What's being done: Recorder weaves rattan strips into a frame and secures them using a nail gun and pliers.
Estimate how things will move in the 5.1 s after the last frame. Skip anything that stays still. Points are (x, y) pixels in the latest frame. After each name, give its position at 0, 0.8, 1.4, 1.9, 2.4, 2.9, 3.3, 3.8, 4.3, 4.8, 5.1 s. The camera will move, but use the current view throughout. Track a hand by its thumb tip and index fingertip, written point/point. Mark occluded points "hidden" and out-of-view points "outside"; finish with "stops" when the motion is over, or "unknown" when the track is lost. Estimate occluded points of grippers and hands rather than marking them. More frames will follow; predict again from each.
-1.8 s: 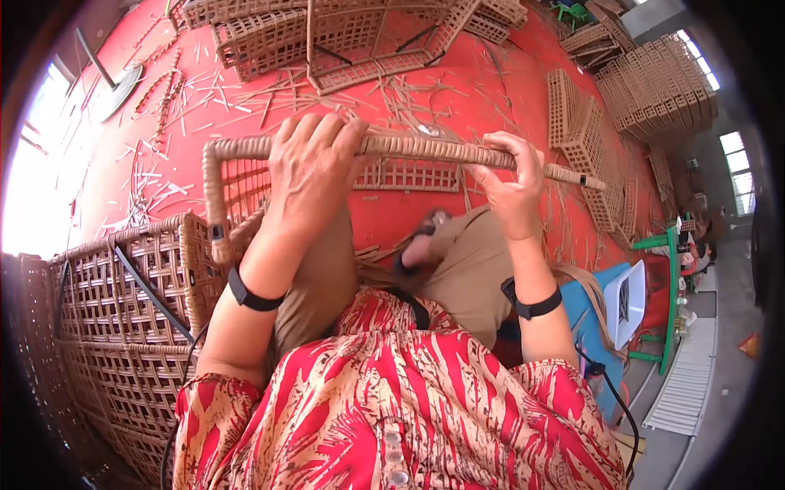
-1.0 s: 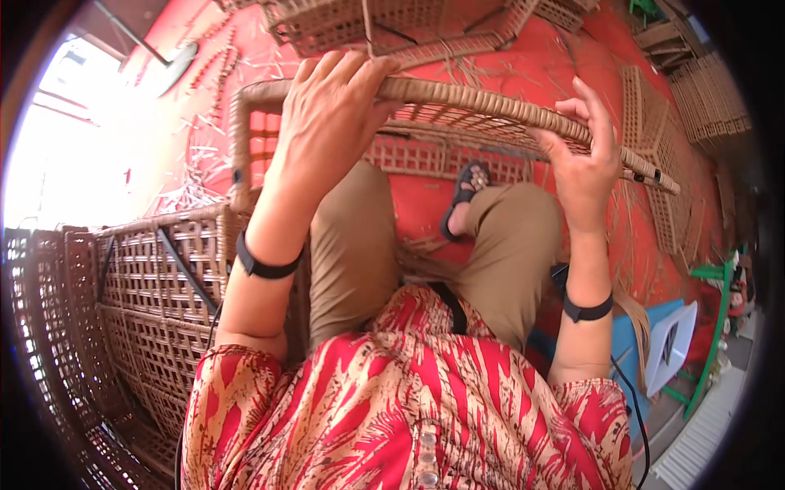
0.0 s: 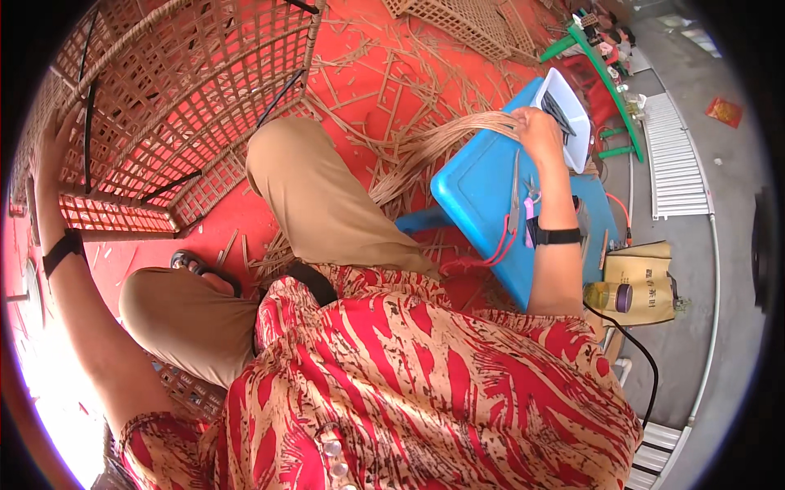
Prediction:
woven rattan frame: (184, 110) (183, 116) (183, 119) (183, 107) (150, 99) stops
rattan strip: hidden (476, 115) (470, 100) (280, 52) (121, 21) (128, 183) (110, 144) (138, 135) (172, 87) (198, 55) (239, 33)
rattan strip: hidden (477, 119) (470, 103) (279, 60) (129, 20) (130, 185) (114, 147) (141, 134) (164, 90) (177, 106) (205, 61)
right hand: (514, 117)/(510, 113) (520, 115)/(517, 110) (521, 108)/(518, 109) outside outside (153, 146)/(141, 101) (206, 78)/(193, 75) (152, 136)/(135, 125) (209, 95)/(206, 115) (200, 84)/(189, 103) (225, 68)/(215, 65)

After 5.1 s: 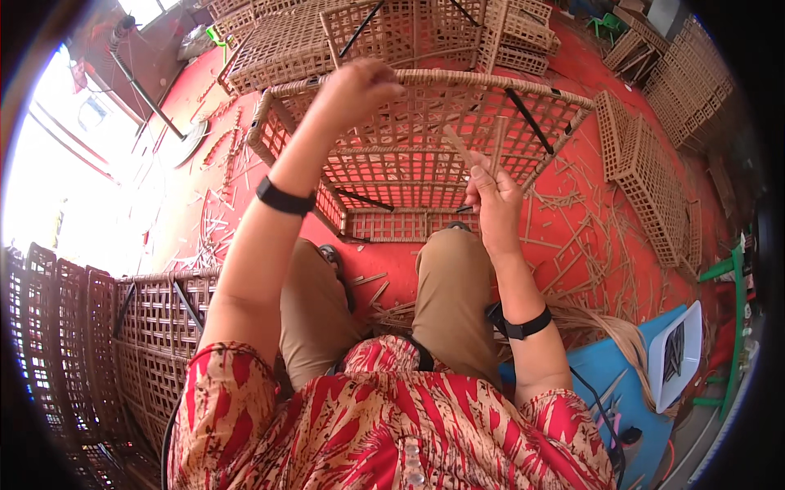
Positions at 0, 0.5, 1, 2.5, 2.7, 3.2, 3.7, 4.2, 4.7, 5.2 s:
woven rattan frame: (417, 147) (426, 157) (469, 221) (534, 245) (535, 246) (530, 244) (524, 249) (524, 246) (530, 247) (528, 241)
rattan strip: (497, 147) (496, 151) hidden hidden hidden hidden (530, 256) (531, 255) (531, 258) hidden
rattan strip: (464, 149) (523, 154) hidden hidden hidden hidden hidden hidden hidden hidden
left hand: (401, 89)/(391, 75) (354, 111)/(331, 109) (353, 224)/(343, 205) (504, 250)/(525, 233) (503, 248)/(526, 232) (494, 247)/(514, 234) (515, 267)/(509, 251) (519, 255)/(515, 246) (509, 251)/(507, 246) (502, 252)/(508, 242)
right hand: (475, 168)/(468, 157) (497, 161)/(495, 149) (502, 222)/(500, 215) (514, 272)/(516, 252) (512, 278)/(516, 256) (516, 279)/(520, 255) (514, 277)/(516, 249) (508, 269)/(522, 240) (510, 273)/(516, 247) (507, 263)/(511, 246)

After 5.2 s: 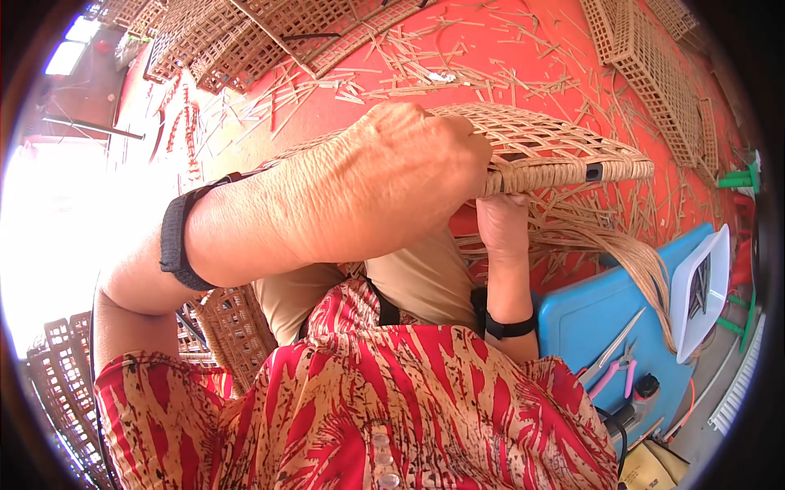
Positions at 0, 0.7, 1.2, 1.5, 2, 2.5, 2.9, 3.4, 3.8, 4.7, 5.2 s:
woven rattan frame: (503, 147) (494, 149) (487, 150) (483, 152) (477, 151) (506, 157) (509, 149) stops
left hand: (445, 178)/(452, 163) (448, 165)/(454, 143) (463, 184)/(457, 164) (464, 190)/(458, 167) (458, 183)/(450, 165) (445, 158)/(475, 147) (440, 157)/(478, 130) (443, 158)/(477, 136) (446, 163)/(481, 141) (438, 157)/(471, 140) (432, 156)/(471, 139)
right hand: (477, 179)/(481, 156) (471, 179)/(478, 148) (475, 180)/(469, 154) (474, 180)/(468, 152) (467, 184)/(465, 150) (468, 187)/(475, 155) (469, 182)/(474, 149) (476, 183)/(481, 150) (474, 175)/(478, 152) (463, 197)/(476, 155) (460, 179)/(466, 154)

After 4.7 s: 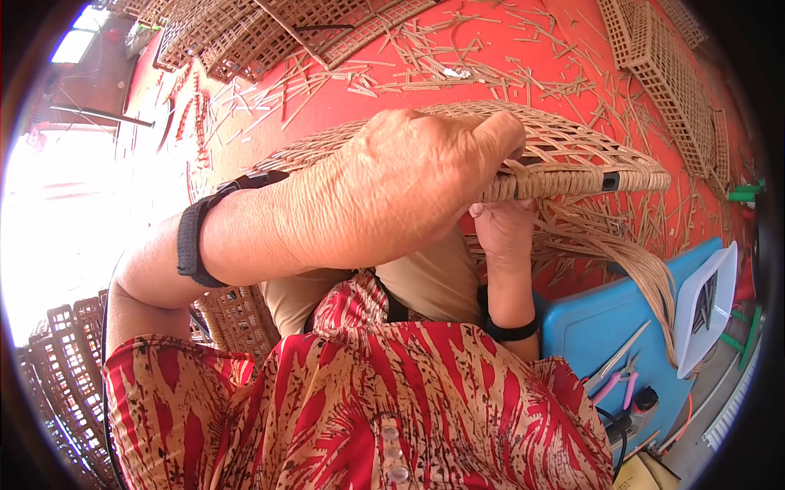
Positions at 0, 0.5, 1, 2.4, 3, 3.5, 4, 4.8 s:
woven rattan frame: (530, 157) (527, 152) (529, 153) (527, 153) (518, 152) (511, 152) (517, 158) (540, 160)
left hand: (461, 159)/(494, 144) (455, 158)/(494, 143) (464, 162)/(501, 146) (448, 163)/(489, 138) (457, 158)/(483, 143) (445, 153)/(473, 137) (461, 170)/(479, 141) (467, 159)/(487, 143)
right hand: (480, 197)/(494, 156) (478, 180)/(484, 155) (492, 171)/(487, 156) (481, 183)/(489, 153) (481, 165)/(480, 148) (464, 172)/(466, 153) (512, 189)/(493, 154) (479, 197)/(487, 161)

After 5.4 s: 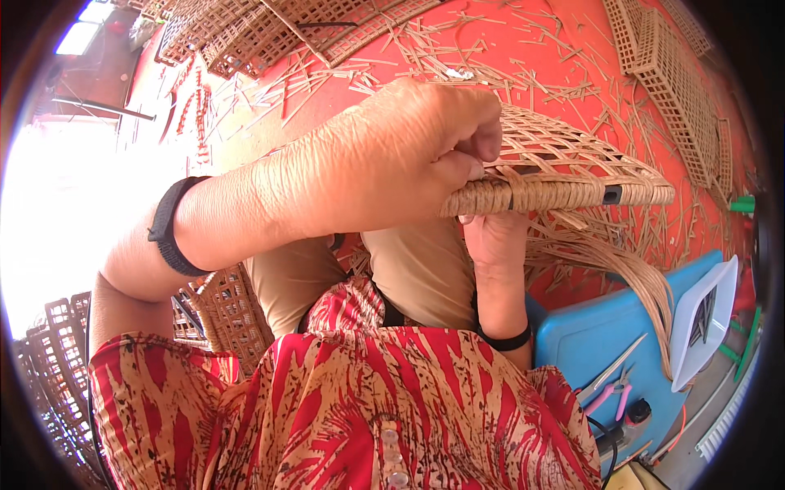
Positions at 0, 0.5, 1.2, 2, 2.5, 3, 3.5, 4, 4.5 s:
woven rattan frame: (515, 162) (521, 163) (486, 179) (333, 182) (396, 68) (411, 54) (419, 77) (423, 149) (428, 170)
rattan strip: (512, 181) (520, 183) (528, 174) (543, 66) stops
rattan strip: hidden hidden (545, 210) (707, 335) (265, 290) (384, 54) (391, 93) (394, 194) (389, 229)
left hand: (469, 158)/(480, 145) (482, 173)/(491, 173) (498, 185)/(499, 170) (368, 135)/(372, 33) (358, 26)/(366, 7) outside/(370, 1) (369, 32)/(382, 29) (367, 152)/(388, 140) (341, 185)/(366, 172)
right hand: (486, 194)/(485, 167) (491, 199)/(494, 179) (483, 181)/(475, 155) (670, 342)/(639, 236) (285, 305)/(293, 318) (384, 66)/(373, 57) (389, 72)/(382, 61) (400, 150)/(396, 136) (390, 195)/(388, 168)

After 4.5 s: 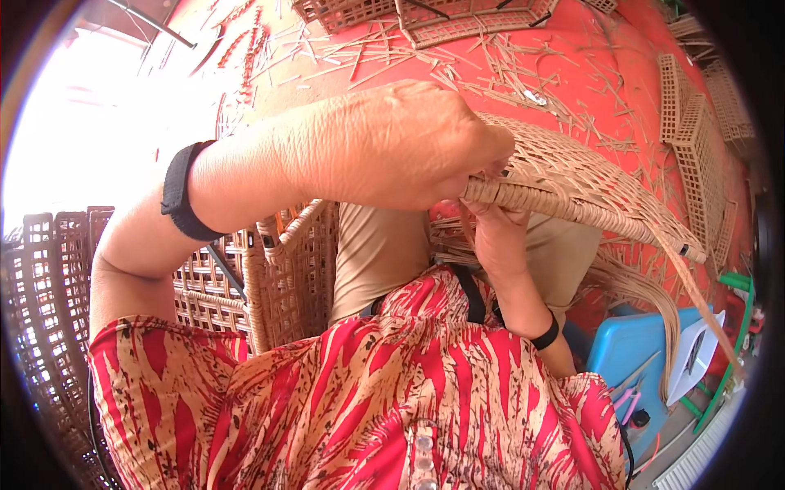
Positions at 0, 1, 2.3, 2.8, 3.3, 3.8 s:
woven rattan frame: (527, 178) (506, 170) (515, 177) (518, 178) (530, 182) (519, 173)
rattan strip: (467, 227) (472, 217) (484, 190) (486, 191) (485, 192) (477, 183)
left hand: (452, 165)/(476, 161) (462, 180)/(481, 161) (451, 164)/(477, 146) (462, 157)/(479, 148) (446, 168)/(463, 151) (442, 156)/(474, 136)
right hand: (463, 196)/(466, 169) (472, 191)/(481, 164) (467, 190)/(471, 174) (467, 189)/(472, 174) (470, 184)/(474, 172) (466, 178)/(462, 171)

